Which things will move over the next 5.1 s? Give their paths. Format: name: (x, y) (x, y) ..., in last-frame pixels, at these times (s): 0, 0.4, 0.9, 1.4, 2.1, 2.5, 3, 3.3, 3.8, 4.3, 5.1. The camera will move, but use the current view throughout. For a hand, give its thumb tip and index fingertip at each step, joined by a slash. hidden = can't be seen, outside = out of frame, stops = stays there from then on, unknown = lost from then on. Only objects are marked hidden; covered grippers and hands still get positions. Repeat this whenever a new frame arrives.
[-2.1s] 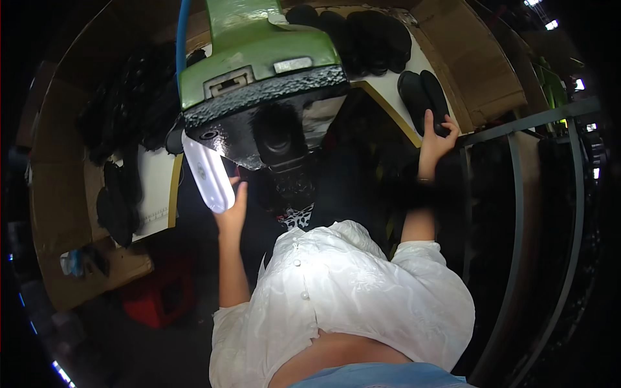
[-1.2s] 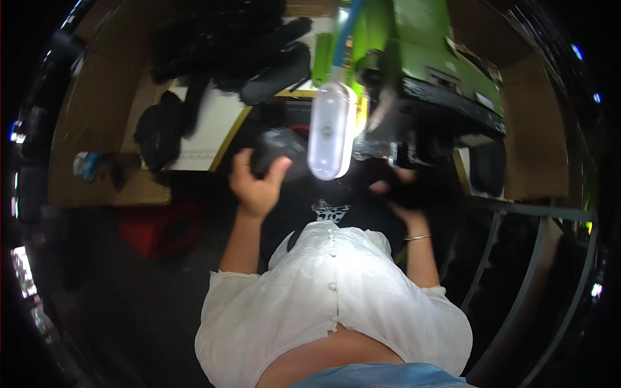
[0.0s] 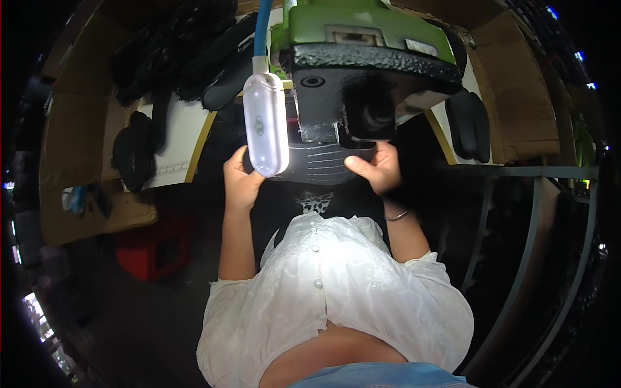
black shoe sole: (312, 163) (317, 157) (348, 163) (303, 162) (485, 120) (467, 122) stops
black shoe sole: hidden hidden hidden hidden hidden (139, 139) (141, 143) (286, 175) (335, 177) (340, 163) (340, 170)
left hand: (276, 158)/(267, 147) (322, 175)/(317, 158) (317, 166)/(312, 156) (278, 183)/(272, 166) (285, 155)/(275, 142) (156, 155)/(139, 152) (153, 160)/(141, 156) (286, 179)/(271, 163) (341, 166)/(341, 161) (295, 167)/(293, 158) (332, 163)/(326, 147)
right hand: (348, 160)/(348, 141) (316, 160)/(322, 131) (384, 176)/(380, 158) (321, 165)/(330, 122) (469, 128)/(487, 150) (459, 133)/(474, 138) (444, 129)/(453, 128) (316, 208)/(320, 162) (321, 214)/(319, 194) (381, 176)/(376, 156) (359, 196)/(358, 184)

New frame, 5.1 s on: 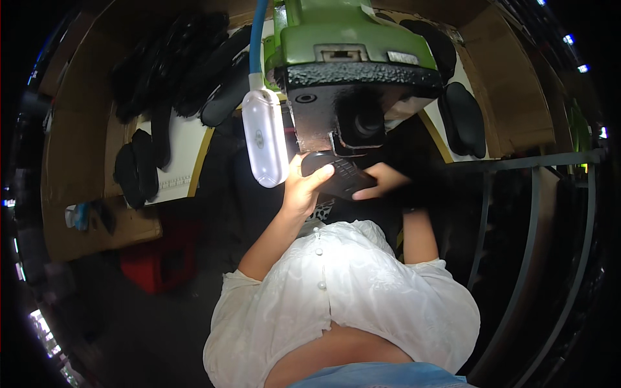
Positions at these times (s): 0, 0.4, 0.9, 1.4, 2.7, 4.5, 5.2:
black shoe sole: (340, 177) (334, 163) (311, 168) (482, 122) (466, 119) stops
black shoe sole: (161, 136) (161, 136) (161, 136) (161, 136) (324, 180) (341, 173) (307, 172)
left hand: (332, 170)/(325, 155) (296, 169)/(285, 161) (305, 191)/(299, 181) (291, 166)/(283, 157) (334, 182)/(324, 166) (324, 174)/(319, 162) (300, 201)/(296, 185)
right hand: (360, 201)/(359, 190) (380, 155)/(378, 135) (317, 172)/(322, 130) (490, 133)/(506, 154) (326, 210)/(319, 182) (380, 190)/(377, 182) (312, 173)/(323, 129)

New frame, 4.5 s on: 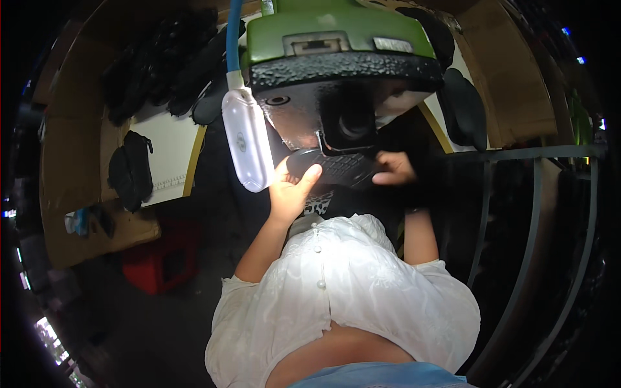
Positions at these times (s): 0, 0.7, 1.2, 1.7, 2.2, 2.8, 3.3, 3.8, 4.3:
black shoe sole: (335, 168) (300, 168) (448, 125) (464, 115) stops
black shoe sole: (138, 165) (138, 165) (138, 165) (137, 160) (149, 161) (318, 179) (327, 178) (316, 167) (314, 163)
left hand: (318, 169)/(312, 156) (295, 197)/(291, 180) (310, 171)/(302, 160) (156, 172)/(131, 180) (184, 175)/(166, 170) (328, 183)/(309, 165) (328, 171)/(328, 165) (279, 177)/(276, 168) (330, 176)/(318, 154)
right hand: (377, 182)/(374, 174) (305, 169)/(314, 123) (416, 112)/(449, 120) (477, 126)/(473, 116) (453, 123)/(441, 112) (326, 204)/(321, 187) (330, 209)/(329, 186) (354, 172)/(352, 157) (316, 161)/(314, 144)

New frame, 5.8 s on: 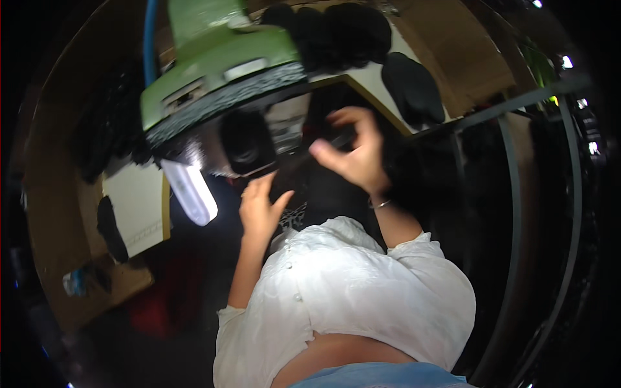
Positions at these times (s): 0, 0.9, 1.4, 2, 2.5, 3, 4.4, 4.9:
black shoe sole: (335, 131) (411, 97) (411, 97) (411, 97) (411, 97) (411, 97) (411, 97) hidden
black shoe sole: (110, 228) (117, 220) (270, 205) (294, 192) (277, 185) (271, 185) (280, 179) (434, 90)
black shoe sole: (162, 145) (162, 145) (162, 145) (162, 145) (162, 145) (162, 145) hidden (146, 150)
left hand: (286, 189)/(275, 174) (133, 232)/(117, 240) (265, 212)/(244, 196) (288, 186)/(287, 179) (247, 199)/(239, 188) (295, 197)/(279, 179) (281, 201)/(277, 188) (168, 161)/(158, 154)
right hand: (321, 148)/(340, 123) (443, 105)/(451, 104) (303, 229)/(288, 205) (313, 219)/(310, 202) (326, 182)/(316, 161) (279, 189)/(273, 153) (273, 195)/(276, 151) (444, 102)/(454, 113)

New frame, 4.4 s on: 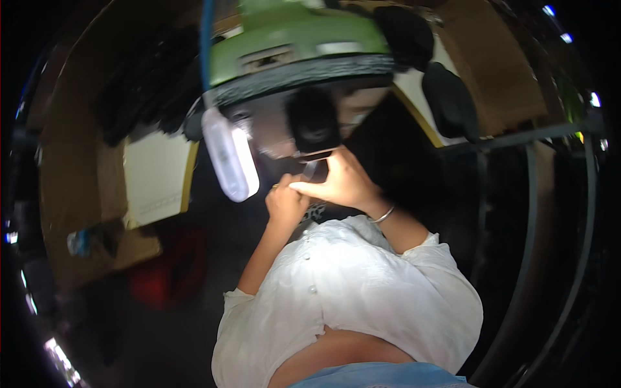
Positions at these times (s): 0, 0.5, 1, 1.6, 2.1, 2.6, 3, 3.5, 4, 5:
black shoe sole: (316, 167) (467, 102) (458, 104) (458, 104) (458, 104) (458, 104) hidden hidden hidden hidden
black shoe sole: hidden (174, 124) (270, 179) (323, 182) (308, 174) (303, 168) (340, 168) (295, 173) (305, 169) (346, 168)
left hand: (304, 191)/(302, 178) (194, 139)/(185, 130) (255, 177)/(238, 174) (320, 174)/(318, 167) (270, 185)/(266, 176) (322, 178)/(310, 161) (329, 171)/(319, 161) (265, 185)/(253, 174) (293, 212)/(281, 202) outside
right hand: (300, 184)/(309, 140) (474, 116)/(483, 128) (357, 164)/(363, 134) (337, 215)/(333, 201) (344, 176)/(339, 157) (304, 176)/(302, 138) (375, 174)/(372, 160) (331, 164)/(330, 141) (300, 182)/(304, 150) (349, 174)/(356, 130)

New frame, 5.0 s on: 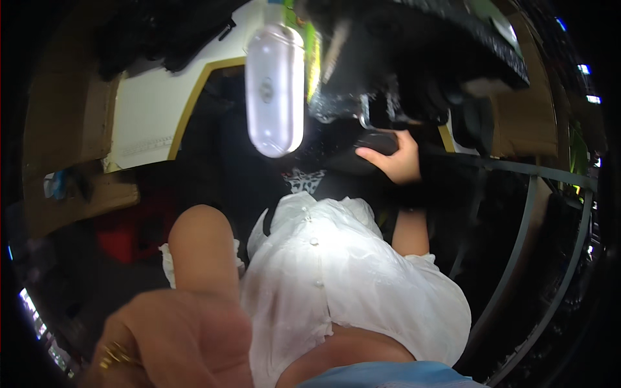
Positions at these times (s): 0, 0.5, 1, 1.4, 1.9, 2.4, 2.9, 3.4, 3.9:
black shoe sole: (364, 147) (453, 141) (485, 124) (486, 117) stops
black shoe sole: (196, 47) (196, 47) (196, 47) (196, 47) (216, 40) (224, 39) (317, 160) (334, 160) (325, 143)
right hand: (362, 154)/(380, 112) (478, 138)/(484, 134) (484, 146)/(491, 139) (488, 151)/(495, 148) (458, 136)/(462, 131) (377, 130)/(377, 124) (307, 190)/(305, 170) (334, 187)/(333, 164) (370, 156)/(370, 129)

